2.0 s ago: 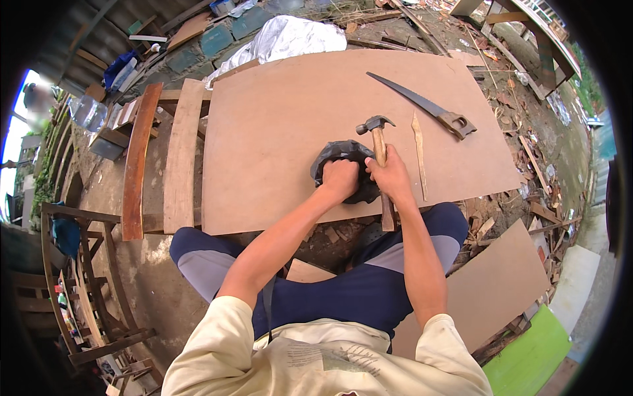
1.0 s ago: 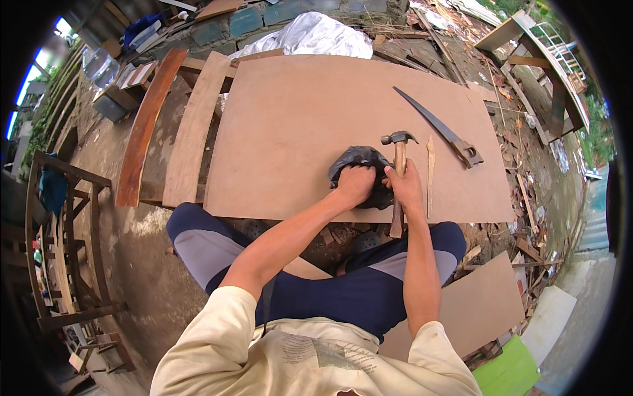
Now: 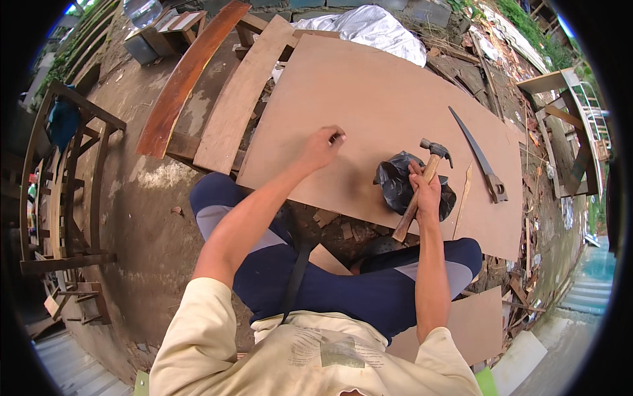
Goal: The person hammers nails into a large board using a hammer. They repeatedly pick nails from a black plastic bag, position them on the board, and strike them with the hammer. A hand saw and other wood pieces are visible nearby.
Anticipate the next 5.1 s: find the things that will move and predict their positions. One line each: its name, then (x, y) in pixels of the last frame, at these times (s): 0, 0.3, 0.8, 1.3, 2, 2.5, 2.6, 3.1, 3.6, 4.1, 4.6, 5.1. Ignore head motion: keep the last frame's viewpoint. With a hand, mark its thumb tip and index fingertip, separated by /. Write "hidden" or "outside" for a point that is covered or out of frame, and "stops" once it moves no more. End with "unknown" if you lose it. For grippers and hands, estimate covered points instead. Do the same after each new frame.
claw hammer with wooden handle: (426, 178) (423, 174) (419, 170) (421, 172) (418, 173) (415, 164) (404, 158) (311, 123) (313, 118) (318, 125) (327, 141) (313, 123)
small metal nail: (340, 138) (281, 117) (285, 115) (292, 112) (291, 116) stops
left hand: (345, 138)/(343, 137) (284, 117)/(284, 117) (290, 117)/(286, 117) (293, 116)/(294, 111) (291, 117)/(291, 114) stops
right hand: (413, 176)/(418, 168) (411, 171)/(415, 164) (407, 166)/(412, 161) (408, 169)/(413, 165) (406, 169)/(410, 165) (402, 160)/(404, 162) (392, 151)/(393, 154) (302, 124)/(311, 124) (303, 117)/(312, 115) (310, 124)/(318, 123) (318, 137)/(325, 136) (305, 124)/(313, 119)

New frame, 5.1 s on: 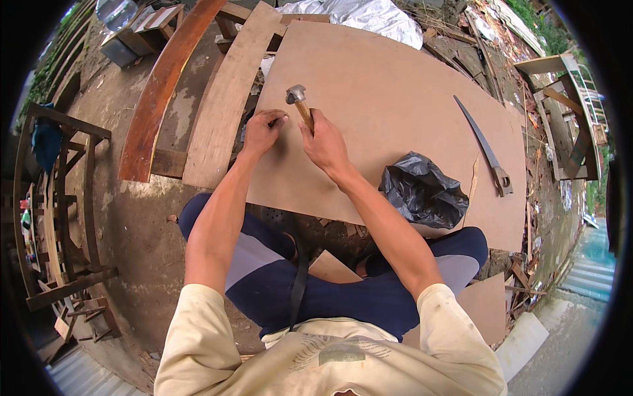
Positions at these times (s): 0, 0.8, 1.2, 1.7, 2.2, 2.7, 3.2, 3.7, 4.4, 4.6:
claw hammer with wooden handle: (310, 123) (305, 127) (310, 126) (307, 125) (306, 107) (305, 111) (312, 117) (301, 120) (308, 121) (309, 117)
left hand: (284, 119)/(285, 114) (284, 122)/(286, 116) (285, 121)/(286, 115) (284, 121)/(285, 114) (283, 128)/(281, 119) (286, 145)/(272, 123) (287, 148)/(276, 122) (283, 150)/(274, 122) (276, 151)/(272, 122) unknown
right hand: (301, 124)/(309, 118) (297, 128)/(305, 124) (302, 128)/(310, 125) (300, 130)/(309, 126) (296, 108)/(303, 93) (299, 118)/(306, 100) (306, 120)/(314, 100) (296, 123)/(302, 108) (300, 124)/(308, 116) (302, 122)/(309, 115)

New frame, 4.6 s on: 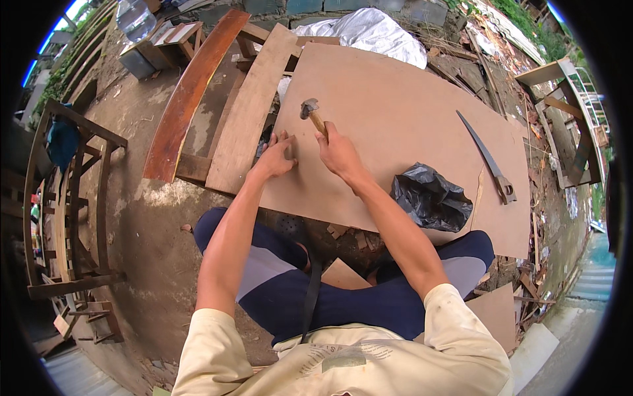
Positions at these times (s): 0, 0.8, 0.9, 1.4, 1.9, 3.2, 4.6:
claw hammer with wooden handle: (323, 132) (330, 140) (360, 143) (445, 171) (448, 189) (445, 190) (431, 183)
small metal nail: hidden hidden hidden hidden hidden (431, 188) (353, 114)
right hand: (317, 136)/(323, 131) (326, 143)/(334, 140) (354, 144)/(362, 143) (438, 165)/(436, 171) (442, 185)/(443, 189) (434, 193)/(439, 186) (420, 182)/(422, 181)

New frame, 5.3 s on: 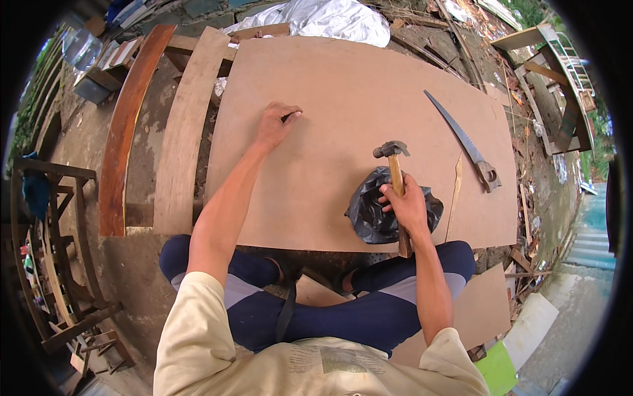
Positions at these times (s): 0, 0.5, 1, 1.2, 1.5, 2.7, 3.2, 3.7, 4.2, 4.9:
claw hammer with wooden handle: (398, 184) (345, 126) (328, 122) (325, 123) (326, 121) (323, 122) (323, 124) (326, 114) (325, 122) (323, 125)
left hand: (299, 114)/(300, 111) (301, 115)/(303, 111) (301, 114)/(301, 111) (301, 114)/(301, 110) (300, 115)/(301, 112) (300, 116)/(302, 111) (300, 116)/(303, 111) (286, 120)/(288, 110) stops
right hand: (384, 185)/(389, 184) (333, 126)/(342, 125) (316, 121)/(327, 123) (314, 123)/(325, 123) (316, 121)/(325, 122) (314, 121)/(326, 121) (313, 124)/(325, 127) (316, 112)/(326, 116) (317, 122)/(329, 124) (316, 128)/(329, 131)

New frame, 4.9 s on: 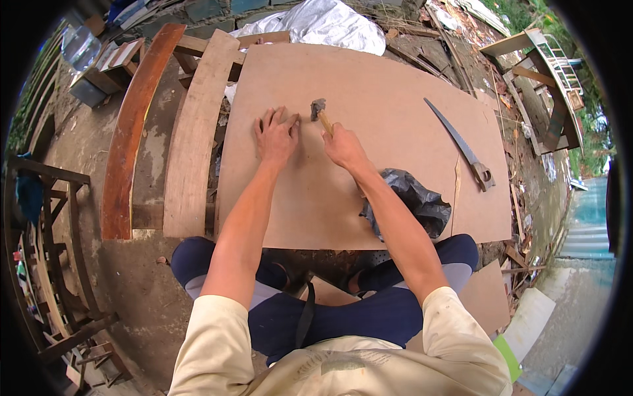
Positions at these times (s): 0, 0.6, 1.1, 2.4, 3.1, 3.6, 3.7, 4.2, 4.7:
claw hammer with wooden handle: (329, 130) (327, 129) (325, 124) (359, 151) (359, 168) (426, 199) (417, 200) (426, 193) (424, 195)
black plastic bag: (407, 205) (407, 205) (407, 205) (407, 205) (407, 205) (395, 203) (391, 202) stops
left hand: (295, 126)/(296, 117) (292, 126)/(294, 117) (290, 124)/(291, 115) (303, 162)/(297, 134) (307, 185)/(293, 150) (396, 218)/(398, 212) (392, 212)/(393, 207) (390, 210)/(386, 210) (388, 211)/(385, 212)
right hand: (323, 133)/(334, 136) (320, 130)/(332, 132) (317, 129)/(328, 132) (346, 150)/(359, 163) (353, 169)/(362, 173) (418, 191)/(414, 201) (409, 194)/(407, 202) (422, 187)/(421, 198) (419, 189)/(420, 200)

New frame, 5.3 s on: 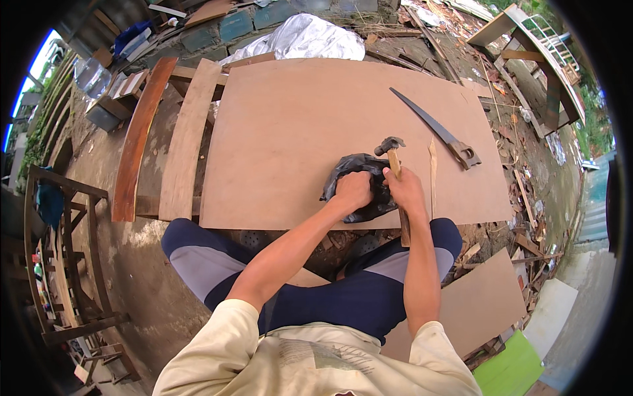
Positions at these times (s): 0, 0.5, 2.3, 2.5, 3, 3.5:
claw hammer with wooden handle: (398, 176) (386, 167) (296, 235) (292, 232) stops
small metal nail: hidden (342, 165) (274, 136) (284, 118) (285, 107) (281, 103)
left hand: (369, 188)/(366, 185) (340, 162)/(341, 163) (275, 136)/(275, 134) (284, 118)/(286, 113) (284, 107)/(285, 105) (283, 103)/(282, 102)
right hand: (386, 169)/(392, 179) (373, 159)/(375, 170) (299, 238)/(292, 224) (292, 240)/(287, 218) (281, 234)/(283, 213) (281, 232)/(283, 213)

